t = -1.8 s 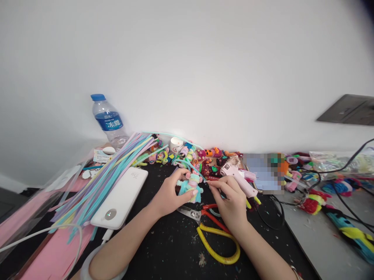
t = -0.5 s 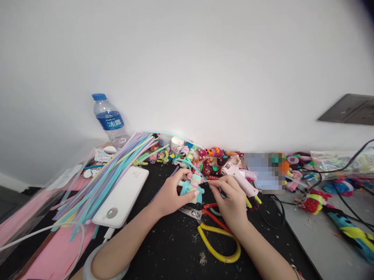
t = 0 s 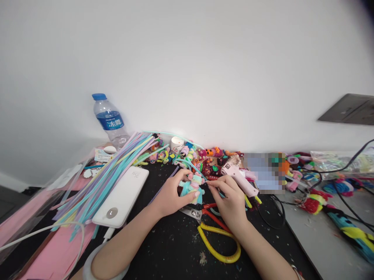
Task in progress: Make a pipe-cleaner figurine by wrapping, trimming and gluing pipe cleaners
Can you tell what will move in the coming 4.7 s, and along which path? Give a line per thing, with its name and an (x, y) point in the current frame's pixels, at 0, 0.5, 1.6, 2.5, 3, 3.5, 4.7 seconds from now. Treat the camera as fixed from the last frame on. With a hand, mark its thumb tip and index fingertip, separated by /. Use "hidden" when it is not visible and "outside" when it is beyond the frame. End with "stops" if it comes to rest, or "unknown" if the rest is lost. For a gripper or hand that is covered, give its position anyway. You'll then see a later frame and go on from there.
teal and pink pipe-cleaner figurine: (193, 187) (193, 188) (194, 189) (194, 188) (189, 177) (187, 173) (189, 181)
pink hot glue gun: (239, 177) (239, 177) (239, 177) (239, 177) (232, 168) (236, 170) (221, 181)
left hand: (197, 193)/(195, 177) (197, 193)/(195, 178) (197, 194)/(195, 178) (197, 193)/(196, 178) (190, 181)/(187, 168) (188, 177)/(184, 166) (192, 186)/(193, 172)
right hand: (212, 184)/(207, 185) (211, 184)/(206, 184) (211, 184)/(206, 185) (212, 184)/(206, 183) (226, 176)/(228, 165) (234, 177)/(243, 168) (217, 189)/(216, 190)

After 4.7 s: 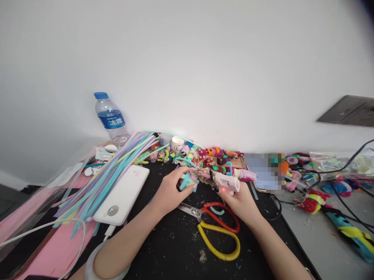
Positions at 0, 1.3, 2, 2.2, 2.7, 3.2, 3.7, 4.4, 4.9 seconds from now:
teal and pink pipe-cleaner figurine: (189, 180) (189, 179) (185, 171) (173, 163) (172, 162) (176, 164) stops
pink hot glue gun: (221, 180) (221, 180) (233, 171) (235, 165) (233, 169) stops
left hand: (193, 185)/(193, 171) (193, 184)/(193, 170) (187, 177)/(186, 165) (176, 165)/(170, 156) (174, 163)/(169, 156) (178, 166)/(173, 158) stops
right hand: (217, 188)/(216, 189) (218, 186)/(218, 190) (229, 178)/(231, 169) (236, 174)/(242, 160) (231, 174)/(235, 164) (196, 185)/(196, 187) (194, 184)/(193, 184) stops

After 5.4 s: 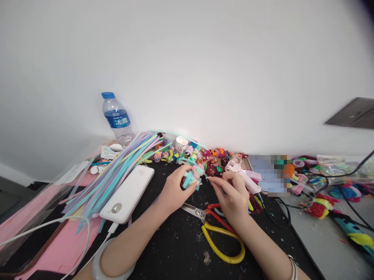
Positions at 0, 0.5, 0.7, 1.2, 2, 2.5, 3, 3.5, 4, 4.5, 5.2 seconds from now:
teal and pink pipe-cleaner figurine: (193, 176) (197, 186) (198, 186) (197, 185) (198, 187) (198, 187) (198, 187) (197, 182) (199, 178) (200, 179) (201, 181)
left hand: (196, 182)/(196, 170) (202, 192)/(204, 177) (203, 193)/(205, 178) (201, 192)/(204, 177) (202, 194)/(206, 179) (202, 194)/(207, 179) (202, 194)/(207, 179) (200, 188)/(202, 174) (199, 184)/(199, 171) (200, 185)/(201, 172) (202, 187)/(202, 174)

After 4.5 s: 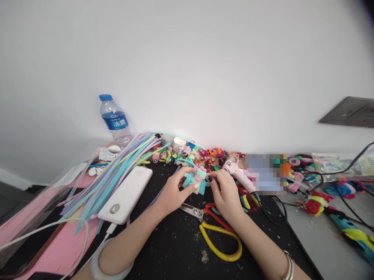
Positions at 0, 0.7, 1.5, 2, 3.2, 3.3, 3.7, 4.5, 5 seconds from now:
teal and pink pipe-cleaner figurine: (197, 179) (198, 180) (171, 160) (172, 159) (177, 161) (175, 162) (174, 161) (185, 169) (190, 180)
long teal pipe cleaner: (198, 169) (198, 169) (198, 169) (198, 169) (201, 172) (200, 172) (202, 161) (207, 138) (201, 146)
left hand: (197, 185)/(198, 171) (199, 187)/(199, 173) (177, 163)/(170, 156) (177, 163)/(170, 156) (181, 166)/(175, 158) (179, 166)/(173, 158) (178, 165)/(171, 157) (188, 175)/(184, 166) (187, 175)/(183, 162)
right hand: (212, 179)/(208, 179) (212, 179)/(209, 182) (219, 180)/(221, 190) (216, 181)/(213, 186) (214, 186)/(209, 180) (215, 187)/(209, 181) (223, 179)/(219, 175) (230, 177)/(228, 171) (226, 178)/(223, 173)

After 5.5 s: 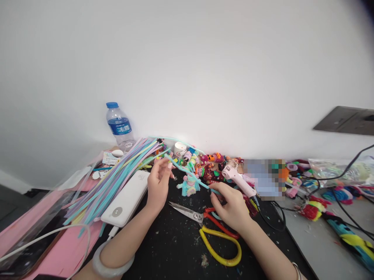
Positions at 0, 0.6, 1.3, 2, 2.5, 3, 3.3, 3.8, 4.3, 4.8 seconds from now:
teal and pink pipe-cleaner figurine: (189, 184) (189, 184) (190, 183) (166, 163) (177, 181) stops
red and yellow scissors: (209, 226) (209, 225) (245, 228) (257, 211) (255, 178) (238, 190) (220, 201) (253, 191) (258, 189) (270, 189)
long teal pipe cleaner: (187, 172) (155, 225) (208, 198) (185, 185) (163, 175) (193, 181) (182, 233) (178, 201) (175, 178) (173, 160)
short teal pipe-cleaner piece: (217, 217) (217, 217) (217, 217) (217, 217) (217, 217) (217, 217) (217, 217) (217, 217) (217, 217) (242, 243)
left hand: (171, 165)/(170, 162) (182, 170)/(182, 182) (194, 190)/(188, 184) (169, 163)/(156, 155) (160, 163)/(168, 167) (198, 191)/(196, 208) (211, 219)/(204, 238) unknown
right hand: (213, 193)/(209, 189) (221, 219)/(216, 212) (264, 240)/(261, 238) (267, 229)/(265, 225) (238, 183)/(242, 192) (222, 190)/(222, 193) (207, 207)/(208, 206) (236, 187)/(234, 190) (241, 184)/(241, 190) (249, 185)/(248, 194)

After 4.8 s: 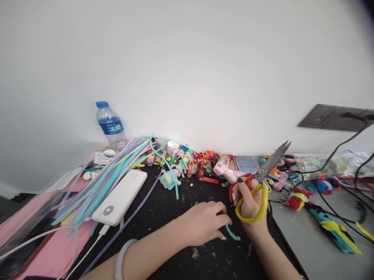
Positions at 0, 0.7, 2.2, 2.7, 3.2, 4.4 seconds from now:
red and yellow scissors: (256, 182) (217, 194) (210, 190) (212, 187) (215, 185) (211, 186)
short teal pipe-cleaner piece: (231, 234) (206, 201) (198, 195) stops
white power bank: (119, 198) (119, 198) (119, 198) (119, 198) (119, 198) (100, 172)
left hand: (228, 241)/(231, 225) (210, 202)/(204, 203) (197, 198)/(195, 200) (197, 199)/(193, 201) (168, 180)/(168, 178) (107, 173)/(97, 158)
right hand: (238, 179)/(237, 188) (204, 199)/(207, 198) (202, 194)/(203, 193) (201, 192)/(202, 189) (203, 188)/(204, 187) (203, 189)/(203, 187)

